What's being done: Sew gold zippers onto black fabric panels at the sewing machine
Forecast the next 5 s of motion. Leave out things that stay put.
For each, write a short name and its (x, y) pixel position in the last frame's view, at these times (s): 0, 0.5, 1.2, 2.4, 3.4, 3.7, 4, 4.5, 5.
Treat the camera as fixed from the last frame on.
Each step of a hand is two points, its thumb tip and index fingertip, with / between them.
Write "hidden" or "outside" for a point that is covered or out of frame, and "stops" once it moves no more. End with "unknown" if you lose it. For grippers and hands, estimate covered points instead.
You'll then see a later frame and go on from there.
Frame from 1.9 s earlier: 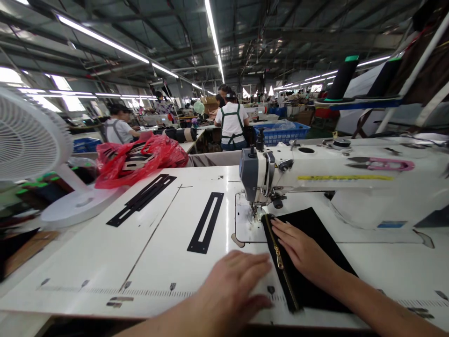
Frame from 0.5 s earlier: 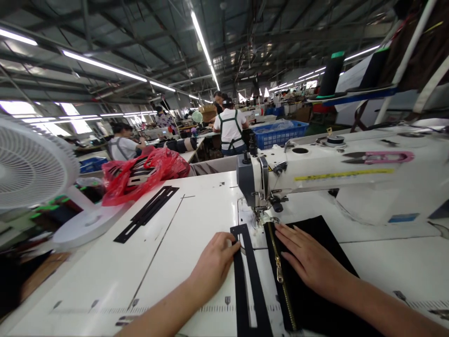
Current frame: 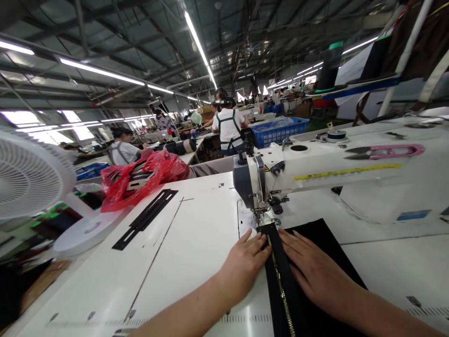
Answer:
black fabric panel with gold zipper: (312, 279) (310, 265) (312, 264) (297, 237) (297, 235) (296, 236) (296, 236) (298, 237) (294, 231)
black slotted zipper frame strip: (279, 279) (279, 258) (278, 256) (265, 235) (265, 234) (265, 235) (267, 237) (265, 240) (266, 234)
left hand: (267, 256)/(276, 247) (264, 258)/(272, 248) (261, 258)/(270, 247) (261, 231)/(265, 226) (261, 229)/(266, 226) (263, 228)/(266, 225) (261, 230)/(265, 226) (264, 242)/(268, 241) (263, 230)/(265, 230)
right hand: (290, 260)/(271, 239) (275, 262)/(262, 236) (275, 261)/(266, 237) (282, 241)/(262, 221) (282, 242)/(262, 223) (281, 240)/(262, 222) (278, 234)/(261, 218) (286, 251)/(264, 229) (281, 238)/(261, 222)

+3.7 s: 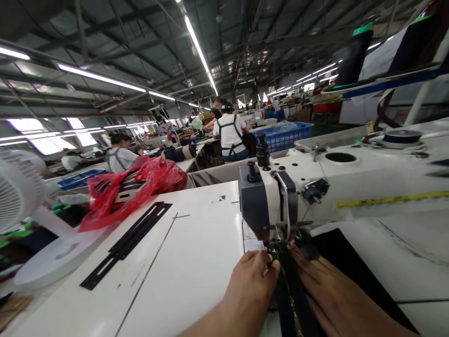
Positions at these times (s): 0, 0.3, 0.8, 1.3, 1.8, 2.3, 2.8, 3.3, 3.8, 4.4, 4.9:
black fabric panel with gold zipper: (333, 288) (332, 286) (340, 293) (328, 278) (320, 267) (322, 269) (330, 278) (324, 276) (331, 277) (321, 255) (317, 254)
black slotted zipper frame strip: (289, 292) (290, 291) (292, 300) (290, 287) (289, 278) (292, 280) (291, 284) (289, 281) (286, 277) (283, 256) (280, 256)
left hand: (281, 271)/(284, 263) (277, 270)/(281, 263) (285, 298)/(290, 293) (280, 273)/(282, 270) (278, 284)/(281, 267) (285, 282)/(285, 271) (278, 286)/(287, 278) (275, 292)/(285, 273) (286, 305)/(293, 294) (277, 276)/(282, 268) (279, 278)/(282, 276)
right hand: (307, 288)/(278, 260) (302, 279)/(276, 253) (318, 313)/(284, 275) (306, 285)/(277, 259) (292, 271)/(281, 270) (290, 251)/(290, 259) (290, 245)/(292, 256) (294, 250)/(292, 254) (322, 313)/(287, 293) (308, 280)/(284, 270) (306, 281)/(281, 277)

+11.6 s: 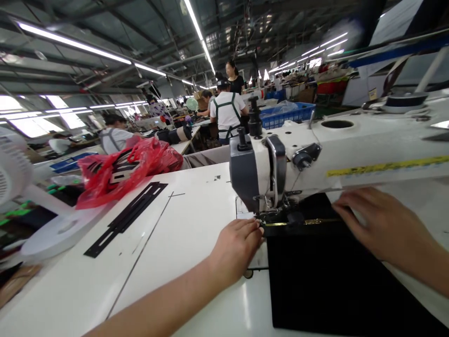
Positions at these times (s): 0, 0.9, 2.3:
black fabric panel with gold zipper: (330, 271) (324, 275) (324, 263)
black slotted zipper frame strip: (305, 223) (313, 222) (312, 215)
right hand: (336, 218)/(334, 213) (278, 249)/(270, 245) (277, 233)/(264, 222)

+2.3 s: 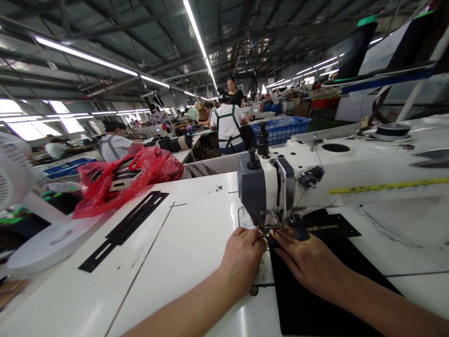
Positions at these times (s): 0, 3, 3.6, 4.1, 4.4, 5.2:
black fabric panel with gold zipper: (328, 279) (319, 274) (313, 282) (316, 262) (313, 260) (305, 250)
black slotted zipper frame strip: (314, 229) (280, 278) (277, 284) (279, 265) (278, 260) (276, 250)
left hand: (264, 245)/(265, 248) (264, 289)/(279, 286) (264, 267)/(267, 270) (270, 267)/(267, 265) (271, 267)/(266, 264) (273, 257)/(262, 259)

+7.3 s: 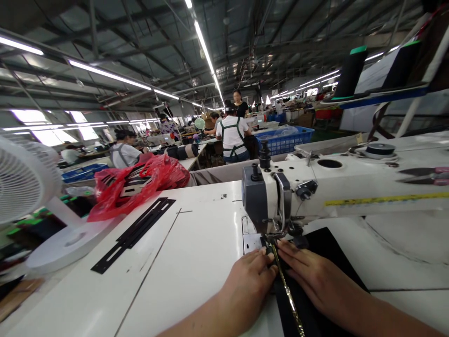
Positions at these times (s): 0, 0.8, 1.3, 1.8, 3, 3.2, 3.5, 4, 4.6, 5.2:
black fabric panel with gold zipper: (316, 279) (322, 286) (325, 276) (322, 269) (310, 256) (310, 254) (310, 255) (313, 254) (315, 252) (312, 246)
black slotted zipper frame strip: (286, 286) (288, 292) (284, 283) (283, 274) (281, 259) (281, 258) (281, 258) (277, 254) (276, 251) (275, 246)
left hand: (278, 276)/(283, 271) (269, 284)/(281, 270) (278, 293)/(281, 289) (275, 272)/(277, 271) (277, 268)/(279, 264) (278, 267)/(279, 261) (279, 270)/(280, 263) (267, 267)/(277, 263) (273, 268)/(272, 270) (274, 264)/(274, 265)
right hand: (293, 265)/(274, 250) (290, 292)/(289, 287) (303, 310)/(285, 279) (297, 282)/(276, 261) (284, 246)/(277, 245) (283, 244)/(277, 243) (282, 243)/(279, 242) (289, 278)/(277, 256) (291, 267)/(276, 263) (295, 265)/(275, 257)

